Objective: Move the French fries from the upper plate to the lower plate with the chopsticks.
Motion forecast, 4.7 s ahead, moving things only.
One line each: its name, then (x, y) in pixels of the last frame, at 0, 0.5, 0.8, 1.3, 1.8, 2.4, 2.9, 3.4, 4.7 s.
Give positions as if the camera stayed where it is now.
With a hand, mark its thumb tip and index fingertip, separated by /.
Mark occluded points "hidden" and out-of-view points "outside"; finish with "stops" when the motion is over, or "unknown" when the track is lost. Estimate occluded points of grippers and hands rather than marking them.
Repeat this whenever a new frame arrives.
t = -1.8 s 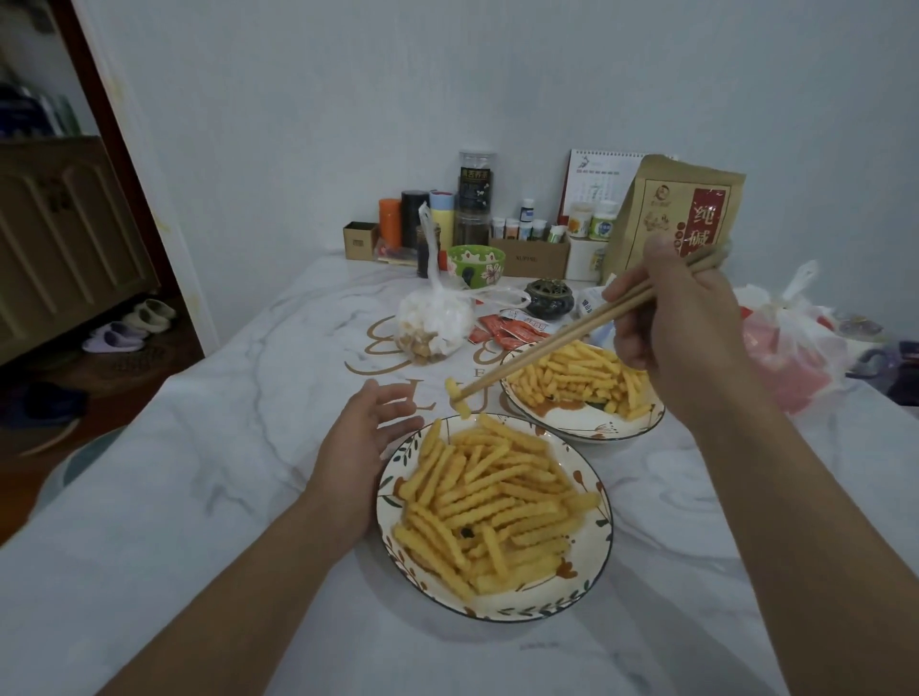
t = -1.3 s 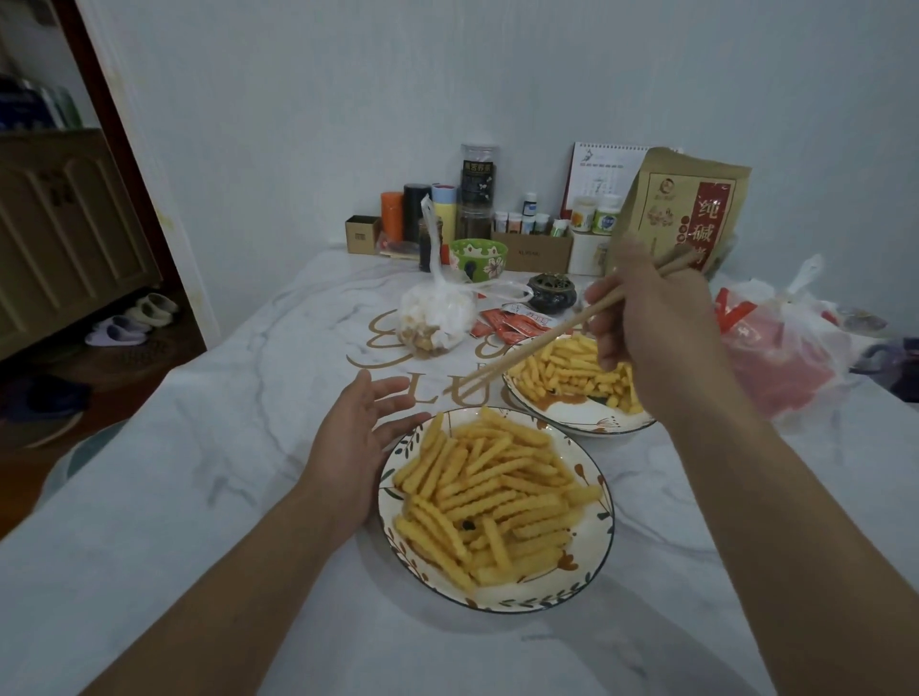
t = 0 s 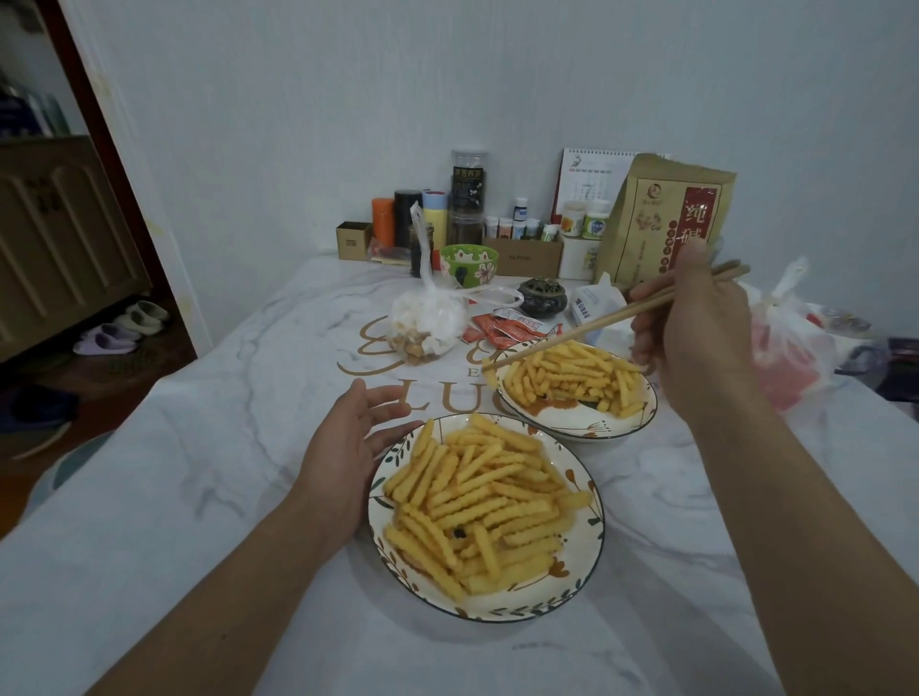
pair of wooden chopsticks: (617, 316) (542, 357) (633, 303) (600, 330) (618, 335) (581, 347) (594, 335) (624, 322) (625, 327)
small French fry: (490, 376) (425, 476) hidden hidden hidden hidden hidden hidden hidden
short French fry: hidden hidden hidden (525, 378) (482, 432) (467, 454) hidden hidden hidden
right hand: (697, 239)/(635, 296) (570, 259)/(544, 330) (678, 234)/(638, 285) (615, 270)/(591, 323) (670, 228)/(633, 300) (604, 250)/(591, 317) (613, 272)/(590, 325) (673, 250)/(631, 307) (646, 250)/(621, 309)

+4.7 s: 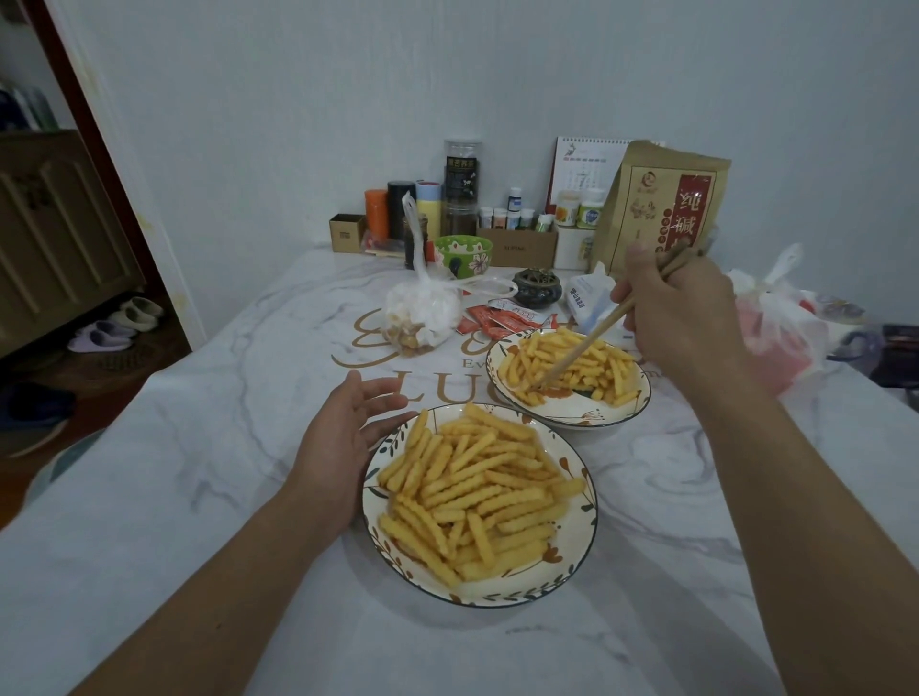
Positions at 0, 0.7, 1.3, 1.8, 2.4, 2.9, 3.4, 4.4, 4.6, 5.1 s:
pair of wooden chopsticks: (617, 314) (632, 318) (646, 300) (606, 296) (617, 321) (644, 301) (630, 322) (620, 321) (638, 311) (638, 322)
right hand: (637, 237)/(613, 296) (658, 240)/(629, 297) (687, 206)/(640, 279) (651, 216)/(609, 278) (632, 244)/(609, 307) (676, 210)/(637, 281) (646, 250)/(622, 300) (638, 238)/(613, 305) (663, 224)/(630, 292) (651, 254)/(626, 307)

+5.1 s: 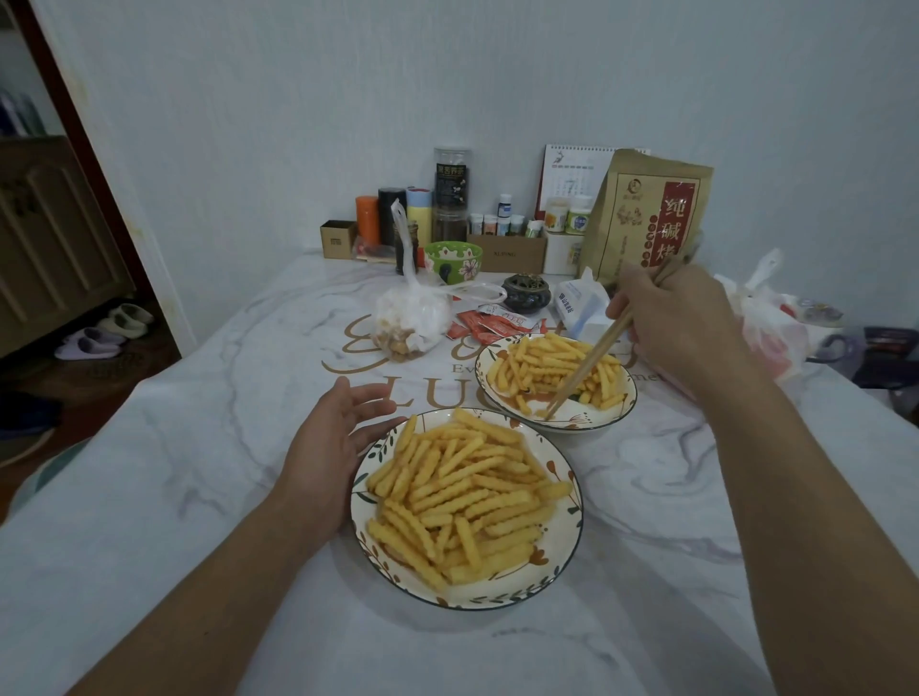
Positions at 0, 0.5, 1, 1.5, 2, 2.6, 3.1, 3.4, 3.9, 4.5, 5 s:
pair of wooden chopsticks: (620, 327) (644, 308) (621, 310) (630, 305) (650, 302) (571, 326) (577, 329) (580, 326) (661, 338) (641, 428) (605, 365)
long crinkle-cut French fry: hidden hidden hidden hidden hidden hidden (498, 394) (505, 399) (512, 402) (460, 508) (464, 489)
left hand: (345, 381)/(392, 392) (345, 379)/(392, 392) (348, 381)/(393, 392) (350, 382)/(394, 393) (352, 381)/(395, 393) (371, 388)/(410, 398) (368, 386)/(409, 396) (369, 388)/(408, 398) (373, 386)/(408, 403) (362, 382)/(405, 411) (381, 389)/(421, 409)
right hand: (632, 261)/(609, 313) (681, 190)/(640, 280) (643, 232)/(617, 289) (667, 208)/(629, 278) (672, 211)/(647, 273) (580, 260)/(563, 317) (600, 255)/(575, 313) (599, 258)/(579, 312) (738, 272)/(692, 315) (695, 338)/(682, 394) (653, 329)/(613, 357)

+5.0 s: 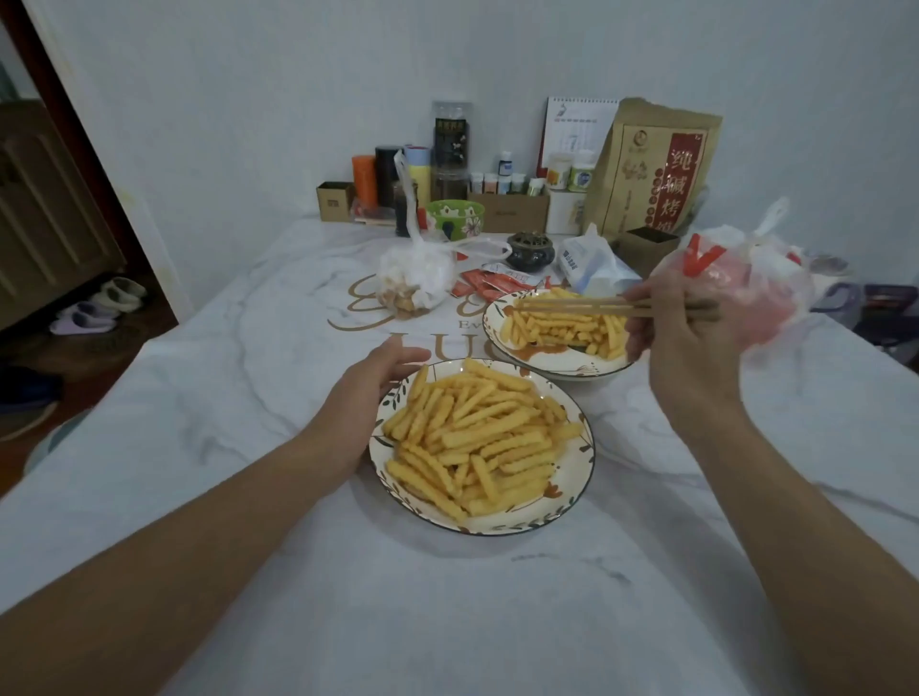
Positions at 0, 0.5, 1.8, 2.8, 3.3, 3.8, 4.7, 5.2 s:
pair of wooden chopsticks: (617, 307) (575, 314) (669, 306) (626, 333) (689, 298) (672, 241) (665, 332) (745, 326)
left hand: (393, 338)/(433, 358) (382, 340)/(422, 353) stops
right hand: (667, 268)/(626, 299) (605, 267)/(574, 309) (715, 280)/(676, 289) (706, 264)/(641, 314) (756, 285)/(720, 293) (686, 189)/(652, 226) (718, 267)/(659, 317) (769, 281)/(723, 303)

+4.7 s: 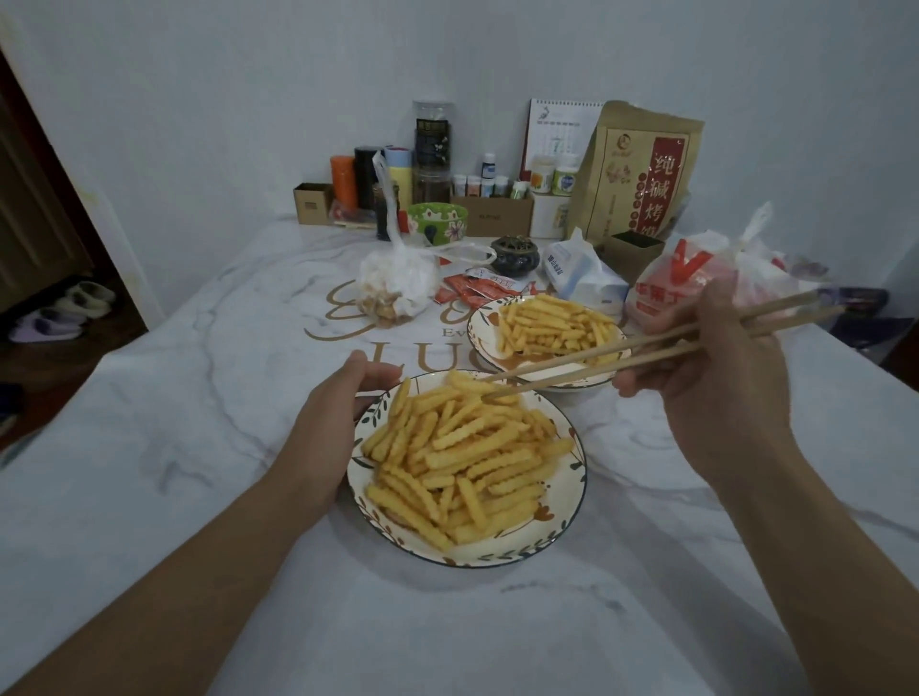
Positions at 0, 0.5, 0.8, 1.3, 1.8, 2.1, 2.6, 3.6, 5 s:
pair of wooden chopsticks: (661, 346) (738, 336) (698, 339) (739, 333) (679, 347) (635, 352) (731, 340) (738, 335) (783, 352)
medium French fry: hidden hidden (601, 352) (543, 372) (543, 366) (452, 394) (451, 414) stops
right hand: (715, 277)/(654, 331) (763, 290)/(715, 313) (707, 288)/(680, 318) (768, 277)/(710, 312) (708, 298)/(664, 329) (678, 285)/(632, 334) (755, 294)/(713, 315) (787, 281)/(731, 309) (847, 284)/(777, 334)

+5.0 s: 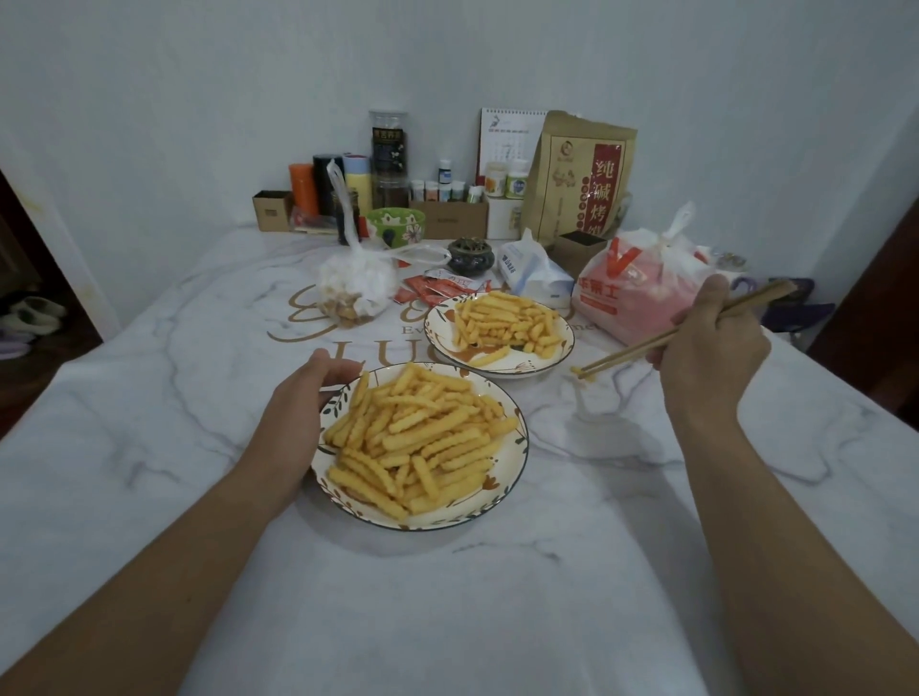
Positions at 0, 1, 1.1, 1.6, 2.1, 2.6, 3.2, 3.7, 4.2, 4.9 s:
pair of wooden chopsticks: (685, 330) (591, 333) (595, 329) (618, 322) (654, 314) (635, 326) (651, 318) (581, 355) (659, 319) (634, 325)
long French fry: (490, 357) (490, 357) (488, 353) (492, 380) (475, 409) stops
small French fry: hidden hidden hidden hidden hidden (545, 339) (542, 328) (477, 457) hidden hidden
right hand: (730, 271)/(679, 315) (606, 285)/(584, 314) (600, 287)/(573, 321) (675, 255)/(623, 301) (668, 272)/(634, 296) (651, 283)/(620, 317) (676, 275)/(634, 302) (593, 275)/(572, 341) (671, 280)/(638, 302) (644, 287)/(623, 310)

